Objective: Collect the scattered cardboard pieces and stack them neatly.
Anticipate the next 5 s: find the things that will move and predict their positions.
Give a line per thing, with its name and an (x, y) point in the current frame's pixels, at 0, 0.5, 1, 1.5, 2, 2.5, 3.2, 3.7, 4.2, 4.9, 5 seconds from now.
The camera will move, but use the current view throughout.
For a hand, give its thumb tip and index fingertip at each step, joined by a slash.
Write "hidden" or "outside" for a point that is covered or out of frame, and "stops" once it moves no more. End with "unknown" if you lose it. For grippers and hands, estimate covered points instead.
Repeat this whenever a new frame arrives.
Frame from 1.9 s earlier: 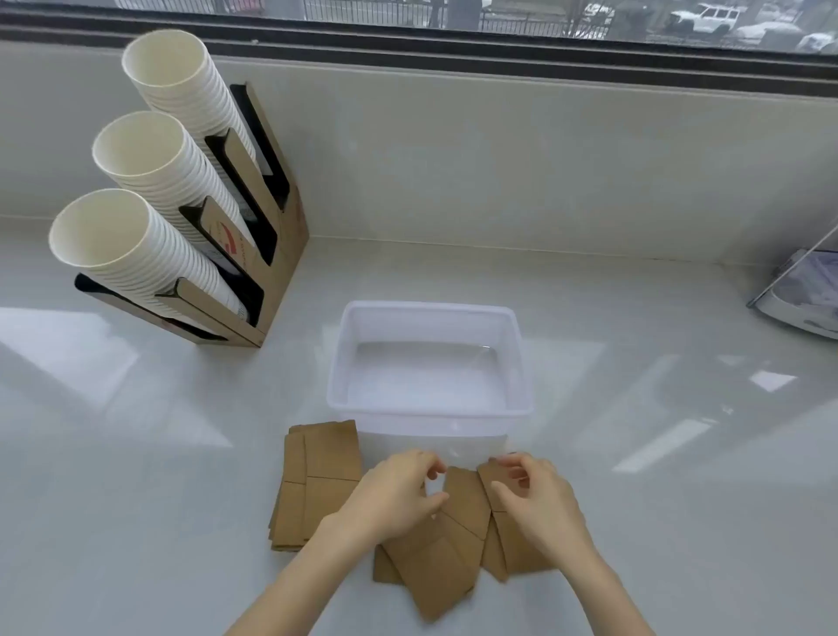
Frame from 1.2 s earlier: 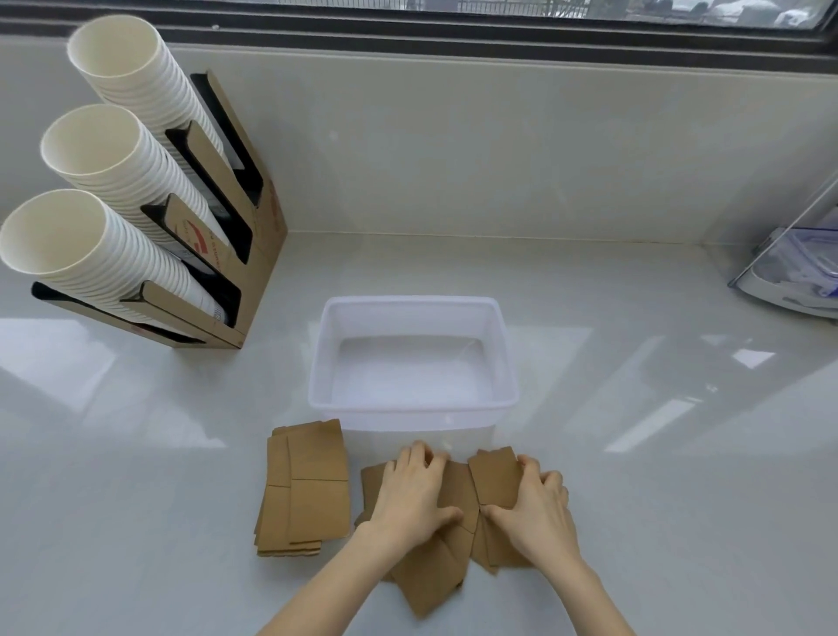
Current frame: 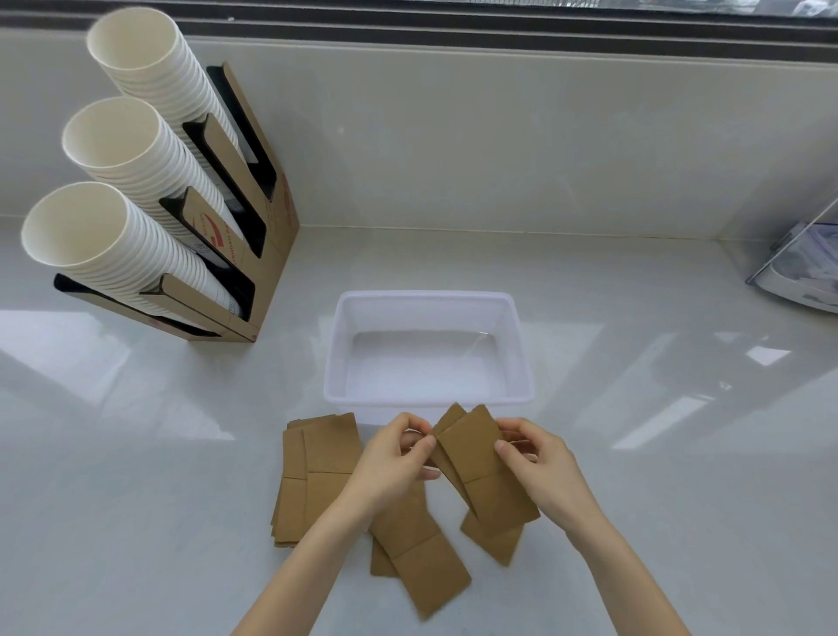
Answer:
brown cardboard sleeve: (486, 469) (472, 476) (438, 469) (427, 464) (426, 463) (424, 465) hidden hidden hidden hidden hidden
brown cardboard sleeve: (494, 536) (494, 536) (494, 536) (498, 504) (497, 501) (480, 484) (452, 484) (402, 471) (340, 453) (344, 457) (346, 458)
brown cardboard sleeve: (418, 548) (418, 548) (418, 548) (418, 548) (418, 548) (418, 548) (418, 548) (418, 548) (410, 542) (447, 518) (455, 511)
left hand: (430, 434)/(434, 436) (442, 446)/(457, 437) (405, 434)/(421, 437) (391, 432)/(404, 435) (389, 431)/(402, 435) (400, 436)/(415, 444) (422, 444)/(433, 446) (370, 430)/(382, 429) (304, 419)/(319, 412) (309, 423)/(323, 417) (312, 424)/(326, 418)
right hand: (494, 440)/(480, 424) (465, 445)/(460, 432) (504, 444)/(502, 424) (495, 489)/(523, 444) (521, 470)/(518, 436) (476, 435)/(463, 427) (430, 430)/(422, 416) (450, 425)/(437, 412) (393, 530)/(425, 480) (459, 486)/(450, 475) (469, 472)/(460, 465)

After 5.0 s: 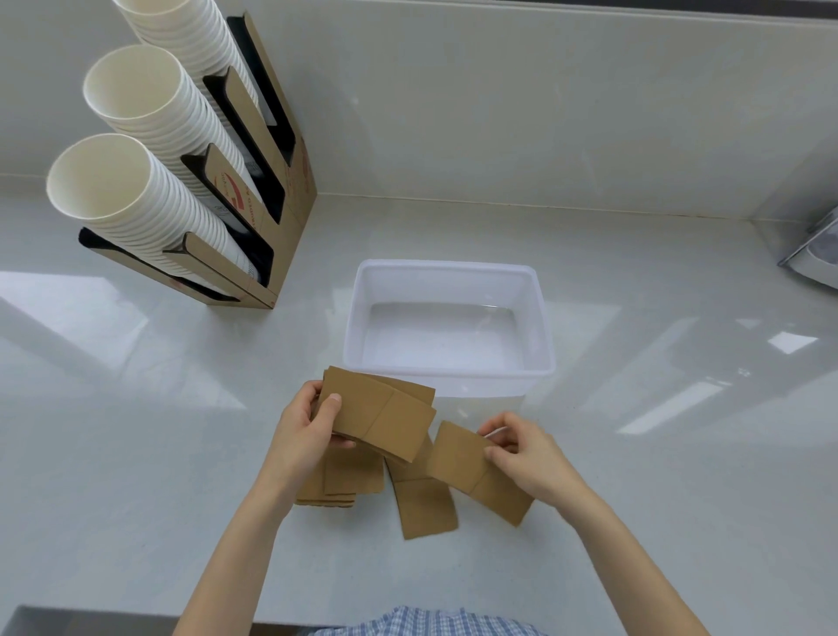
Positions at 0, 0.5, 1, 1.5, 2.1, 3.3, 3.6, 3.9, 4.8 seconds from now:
brown cardboard sleeve: (481, 473) (436, 430) (413, 427) (363, 411) (363, 412) hidden hidden hidden hidden
brown cardboard sleeve: (422, 492) (422, 492) (422, 492) (422, 492) (418, 478) (432, 417) (419, 420) (415, 413) (471, 450)
left hand: (333, 388)/(346, 382) (370, 399)/(390, 399) (389, 402)/(392, 395) (329, 390)/(332, 383) (329, 390)/(330, 381) (373, 395)/(384, 388) (399, 398)/(395, 389) (390, 396)/(381, 382) (423, 462)/(419, 419)
right hand: (486, 442)/(478, 434) (441, 403)/(432, 394) (412, 406)/(407, 388) (436, 416)/(438, 408) (412, 481)/(443, 439) (446, 396)/(434, 381) (426, 397)/(425, 377) (449, 402)/(468, 366) (506, 462)/(501, 438)

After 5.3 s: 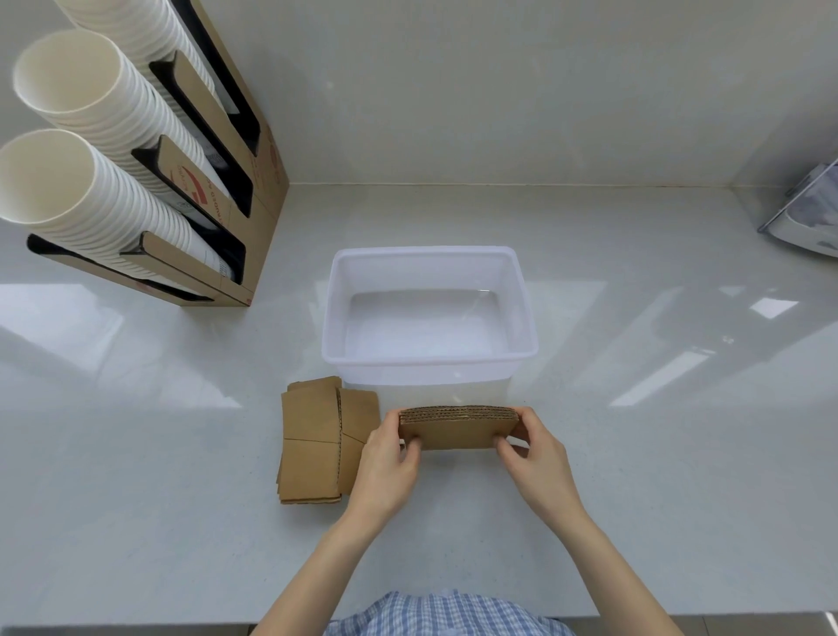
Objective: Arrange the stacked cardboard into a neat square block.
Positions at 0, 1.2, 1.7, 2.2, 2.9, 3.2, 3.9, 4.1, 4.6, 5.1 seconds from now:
stack of brown cardboard sleeves: (316, 441) (316, 441) (316, 441) (299, 433) (281, 450) (270, 452) (280, 445) (280, 445) (277, 446) (265, 449)
brown cardboard sleeve: (457, 431) (414, 438) (400, 431) (381, 446) (360, 434) (334, 434) hidden hidden hidden hidden
left hand: (417, 433)/(422, 421) (392, 397)/(393, 380) (338, 407)/(326, 408) (343, 433)/(329, 426) (313, 429)/(308, 423) (294, 431)/(288, 418) (298, 422)/(271, 414) (298, 421)/(277, 415) (296, 427)/(285, 421) (286, 435)/(286, 426)
right hand: (497, 435)/(490, 416) (419, 420)/(417, 414) (411, 419)/(407, 418) (391, 433)/(393, 432) (373, 422)/(368, 418) (349, 421)/(354, 411) (320, 424)/(352, 401) (319, 424)/(348, 403) (314, 426)/(340, 409) (301, 431)/(329, 408)

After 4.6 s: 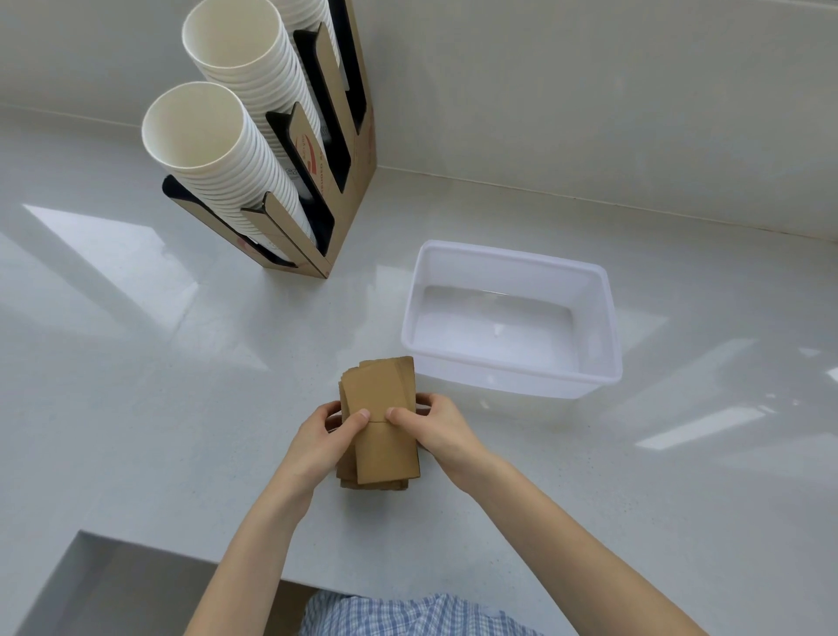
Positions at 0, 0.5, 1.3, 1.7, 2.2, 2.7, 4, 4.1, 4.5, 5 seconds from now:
stack of brown cardboard sleeves: (378, 422) (372, 423) (412, 433) (480, 418) (483, 416) (476, 422) (507, 428) stops
left hand: (366, 404)/(351, 397) (358, 411)/(353, 401) (404, 447)/(389, 385) (461, 458)/(449, 365) (473, 454)/(459, 347) (463, 448)/(453, 368) (475, 459)/(443, 367) (475, 464)/(440, 368) (464, 464)/(439, 367) (466, 457)/(458, 378)
right hand: (383, 408)/(404, 396) (373, 410)/(394, 393) (415, 444)/(416, 394) (475, 457)/(482, 376) (458, 462)/(474, 374) (457, 462)/(461, 375) (526, 465)/(539, 391) (518, 469)/(538, 395) (513, 469)/(539, 393) (511, 450)/(542, 384)

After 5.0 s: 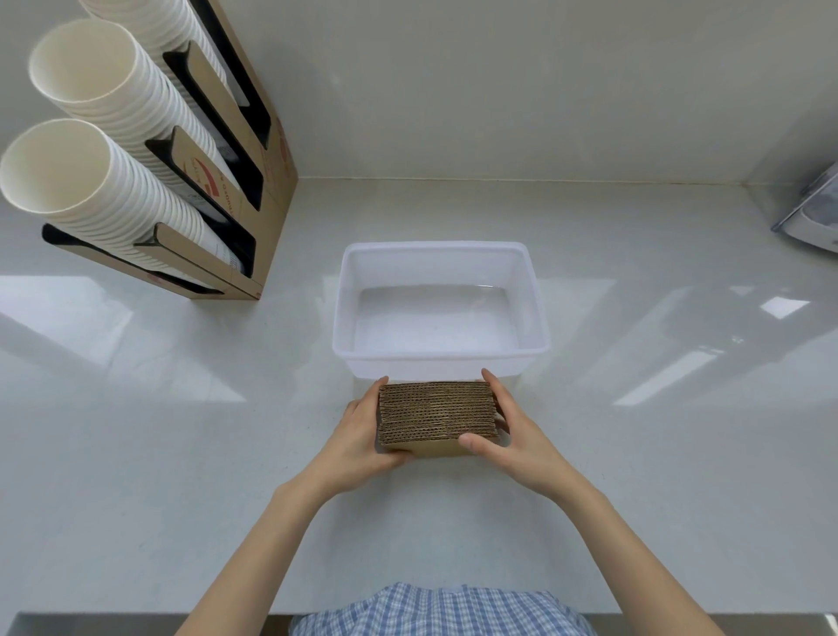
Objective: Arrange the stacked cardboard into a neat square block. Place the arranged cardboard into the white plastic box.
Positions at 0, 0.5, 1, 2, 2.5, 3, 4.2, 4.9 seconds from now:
stack of brown cardboard sleeves: (436, 417) (434, 419) (436, 422) (413, 370) (415, 355) (420, 322) (373, 310) (370, 312)
left hand: (417, 452)/(399, 376) (410, 453)/(398, 388) (410, 451)/(401, 393) (388, 347)/(385, 328) (398, 309)/(390, 294) (387, 262)/(390, 267) (340, 289)/(341, 278) (340, 288)/(341, 279)
right hand: (456, 437)/(481, 366) (463, 451)/(467, 386) (467, 449)/(468, 390) (434, 372)/(436, 334) (411, 336)/(411, 335) (421, 305)/(404, 315) (374, 298)/(385, 310) (374, 299)/(381, 315)

